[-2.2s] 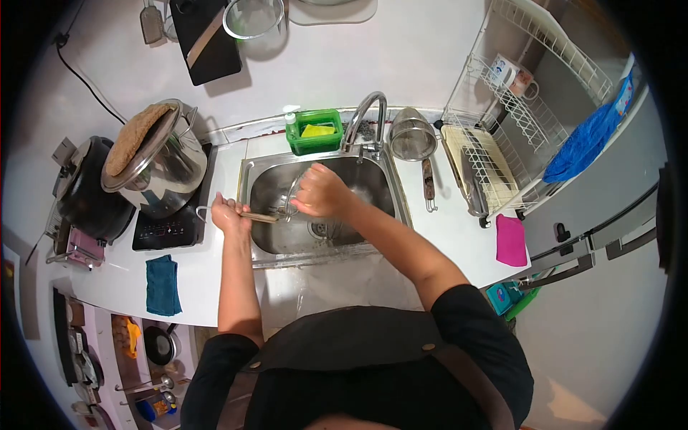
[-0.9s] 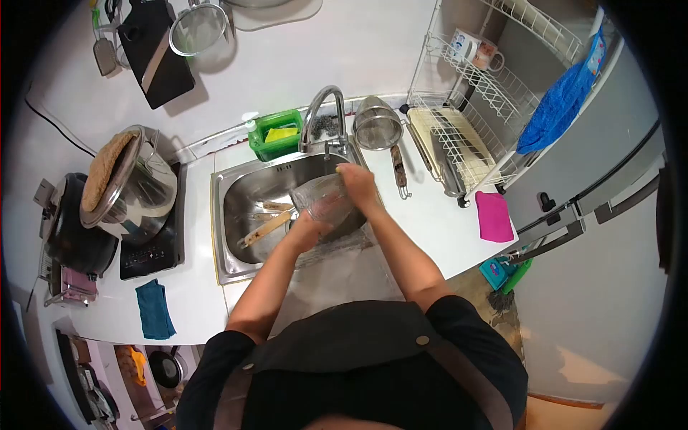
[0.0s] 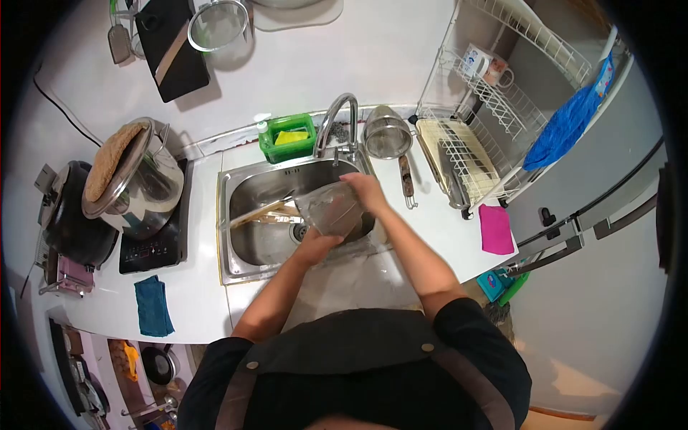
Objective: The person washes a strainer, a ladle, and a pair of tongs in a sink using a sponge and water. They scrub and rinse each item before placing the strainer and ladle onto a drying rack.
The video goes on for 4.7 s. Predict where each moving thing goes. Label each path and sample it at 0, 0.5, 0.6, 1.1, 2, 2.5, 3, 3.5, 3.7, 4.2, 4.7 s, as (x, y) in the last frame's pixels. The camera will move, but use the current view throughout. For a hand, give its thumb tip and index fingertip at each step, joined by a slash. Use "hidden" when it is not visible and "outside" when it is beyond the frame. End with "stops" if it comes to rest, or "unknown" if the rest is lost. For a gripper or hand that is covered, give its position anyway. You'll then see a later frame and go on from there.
wire mesh noodle strainer with light wooden handle: (328, 207) (306, 200) (304, 199) (285, 201) (282, 214) (256, 206) (277, 213) (388, 161) (387, 142) (375, 147) (384, 151)
yellow and green sponge: hidden (341, 185) (341, 185) (328, 179) (297, 164) (283, 213) (361, 244) (426, 252) (418, 210) (378, 201) (402, 201)
left hand: (340, 236)/(342, 207) (314, 228)/(310, 197) (309, 225)/(306, 196) (244, 205)/(262, 194) (250, 213)/(264, 207) (239, 223)/(248, 214) (252, 227)/(263, 218) (312, 210)/(314, 215) (323, 208)/(318, 218) (326, 221)/(321, 213) (329, 217)/(317, 208)
right hand: (345, 176)/(341, 174) (357, 191)/(354, 185) (352, 199)/(347, 190) (334, 192)/(333, 188) (285, 170)/(290, 169) (281, 230)/(274, 222) (349, 245)/(353, 225) (422, 224)/(432, 231) (419, 185)/(429, 191) (378, 176)/(396, 176) (397, 197)/(412, 192)

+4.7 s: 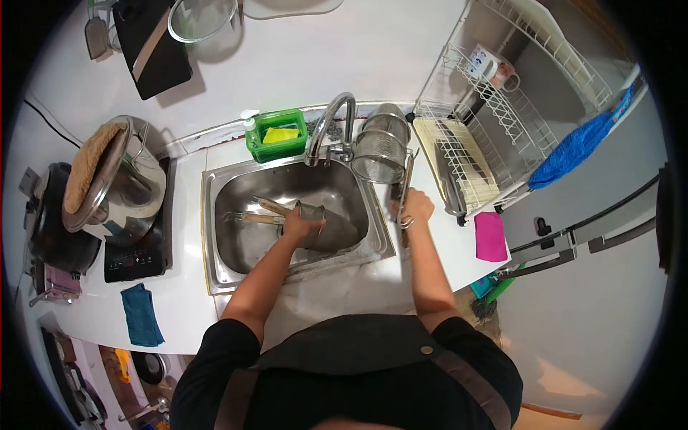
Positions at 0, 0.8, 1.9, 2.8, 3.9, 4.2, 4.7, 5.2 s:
wire mesh noodle strainer with light wooden handle: (381, 154) (404, 163) stops
wire mesh noodle strainer with dark wooden handle: (325, 228) (300, 214) (295, 222) (308, 259) (262, 255) (277, 273) (294, 241) (258, 222)
yellow and green sponge: (399, 211) (392, 273) (271, 115) hidden (282, 228) (286, 223) (250, 183) (266, 202)
left hand: (319, 220)/(307, 210) (326, 216)/(320, 211) (294, 233)/(294, 220) (279, 220)/(277, 231) (237, 156)/(240, 165) (241, 163)/(245, 179) (228, 169)/(243, 160) (192, 166)/(210, 178)
right hand: (392, 203)/(409, 197) (371, 252)/(384, 253) (275, 109)/(275, 106) (287, 196)/(294, 202) (285, 203)/(285, 196) (290, 220)/(290, 214) (248, 185)/(244, 170) (273, 181)/(270, 170)

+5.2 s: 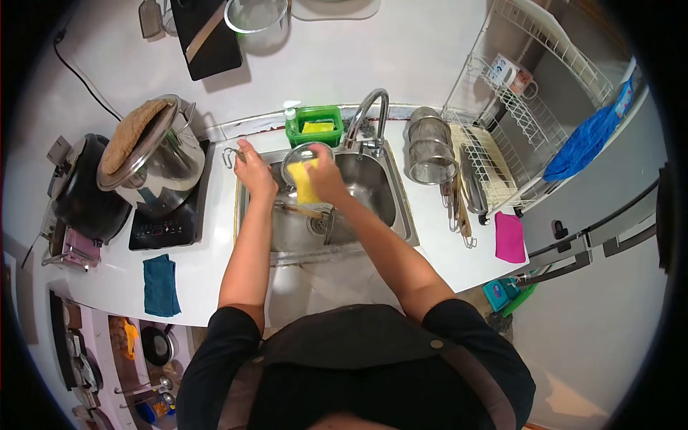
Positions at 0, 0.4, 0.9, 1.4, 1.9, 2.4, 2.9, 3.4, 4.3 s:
wire mesh noodle strainer with dark wooden handle: (308, 169) (304, 183) (298, 189) (292, 175) (321, 169) (315, 164) (330, 169) (328, 177) (335, 197)
yellow and green sponge: (303, 181) (294, 209) (323, 196) (287, 167) (299, 164) (308, 162) hidden hidden (302, 199)
left hand: (240, 138)/(255, 151) (234, 145)/(243, 160) (243, 131)/(240, 153) (255, 143)/(257, 157) (326, 202)/(315, 214) (317, 198)/(305, 211) (326, 200)/(311, 214) (313, 187)/(308, 197) (293, 181)/(301, 182)
right hand: (311, 162)/(309, 152) (299, 208)/(298, 201) (329, 190)/(317, 187) (302, 166)/(302, 167) (302, 157)/(299, 163) (310, 158)/(313, 154) (313, 174)/(317, 174) (306, 185)/(307, 185) (304, 190)/(298, 175)

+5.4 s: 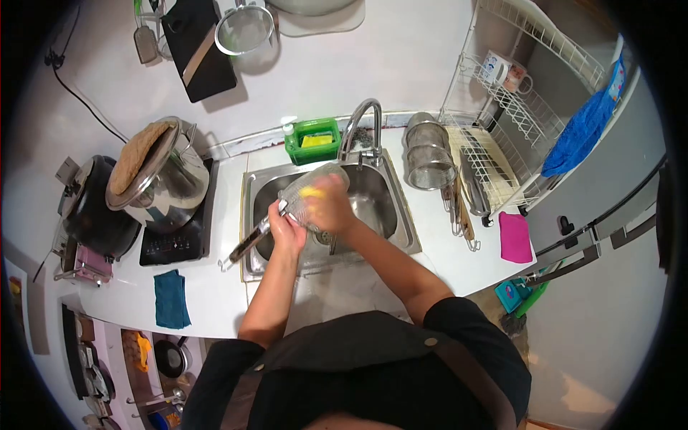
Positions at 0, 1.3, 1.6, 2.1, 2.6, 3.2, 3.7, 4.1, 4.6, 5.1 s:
wire mesh noodle strainer with dark wooden handle: (315, 193) (424, 212) (438, 188) (443, 174) stops
wire mesh noodle strainer with worn wooden handle: (344, 240) (344, 240) (344, 240) (344, 240) (350, 242) (352, 237) (306, 228) (319, 233) (315, 232) (321, 227)
yellow and green sponge: (312, 193) (481, 225) (497, 263) (445, 210) (305, 141) (315, 138) (314, 151) (303, 192) (326, 200) (336, 211)
left hand: (277, 195)/(291, 186) (410, 248)/(413, 242) (414, 204)/(414, 204) (366, 192)/(362, 181) (315, 216)/(315, 224) (337, 213)/(345, 223) (295, 183)/(303, 193) (289, 197)/(312, 185) (283, 185)/(296, 185) (268, 172)/(284, 186)
right hand: (313, 207)/(309, 197) (490, 209)/(478, 210) (507, 247)/(496, 246) (445, 198)/(439, 195) (302, 141)/(304, 134) (318, 139)/(320, 136) (309, 143)/(317, 143) (295, 197)/(305, 183) (325, 188)/(321, 183) (323, 186)/(334, 199)

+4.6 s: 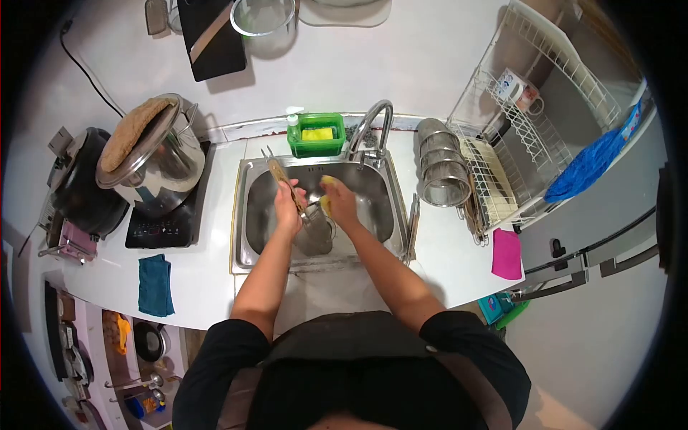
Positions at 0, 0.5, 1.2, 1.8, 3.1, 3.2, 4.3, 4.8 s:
wire mesh noodle strainer with worn wooden handle: (313, 231) (320, 226) (323, 204) (326, 189) (336, 183) (351, 188) (322, 195) (335, 207)
yellow and green sponge: (326, 198) (335, 211) (326, 181) (304, 196) (317, 176) (334, 176) (311, 210) (326, 179)
left hand: (283, 178)/(296, 179) (269, 163)/(284, 179) (292, 167)/(292, 182) (285, 172)/(289, 183) (287, 168)/(294, 180) (297, 175)/(306, 187) (285, 152)/(286, 167) (312, 183)/(318, 188)
right hand: (327, 185)/(323, 179) (325, 184)/(334, 198) (324, 181)/(332, 177) (303, 179)/(305, 185) (320, 177)/(321, 177) (327, 174)/(329, 175) (302, 211)/(300, 204) (331, 181)/(331, 170)

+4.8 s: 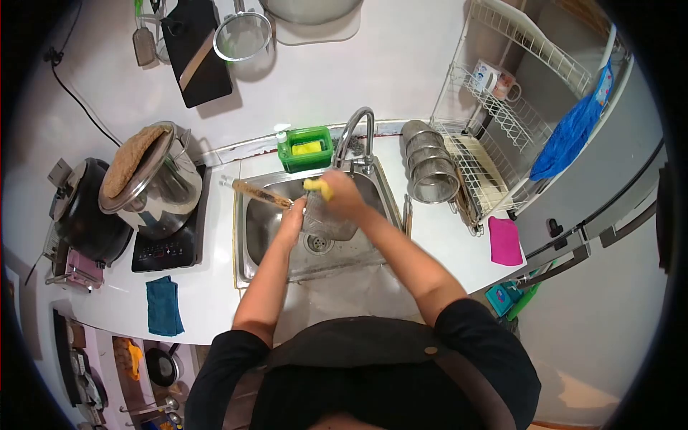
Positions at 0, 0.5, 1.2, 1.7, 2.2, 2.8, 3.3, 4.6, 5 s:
wire mesh noodle strainer with worn wooden handle: (329, 214) (317, 200) (320, 200) (320, 204) (328, 201) (331, 198) (342, 213) (325, 219) (326, 228)
yellow and green sponge: (317, 188) (314, 185) (338, 195) (351, 201) (349, 193) (345, 181) (357, 185) (307, 145) (307, 145)
left hand: (304, 193)/(311, 198) (301, 201)/(309, 192) (334, 227)/(336, 204) (313, 246)/(325, 249) (334, 202)/(338, 201) (339, 228)/(345, 204) (327, 202)/(339, 195) (333, 234)/(336, 217) (330, 254)/(340, 239)
right hand: (322, 190)/(321, 179) (320, 194)/(312, 184) (339, 192)/(337, 183) (351, 176)/(339, 181) (354, 184)/(349, 183) (351, 184)/(349, 175) (365, 181)/(356, 182) (350, 175)/(348, 178) (321, 175)/(318, 178)

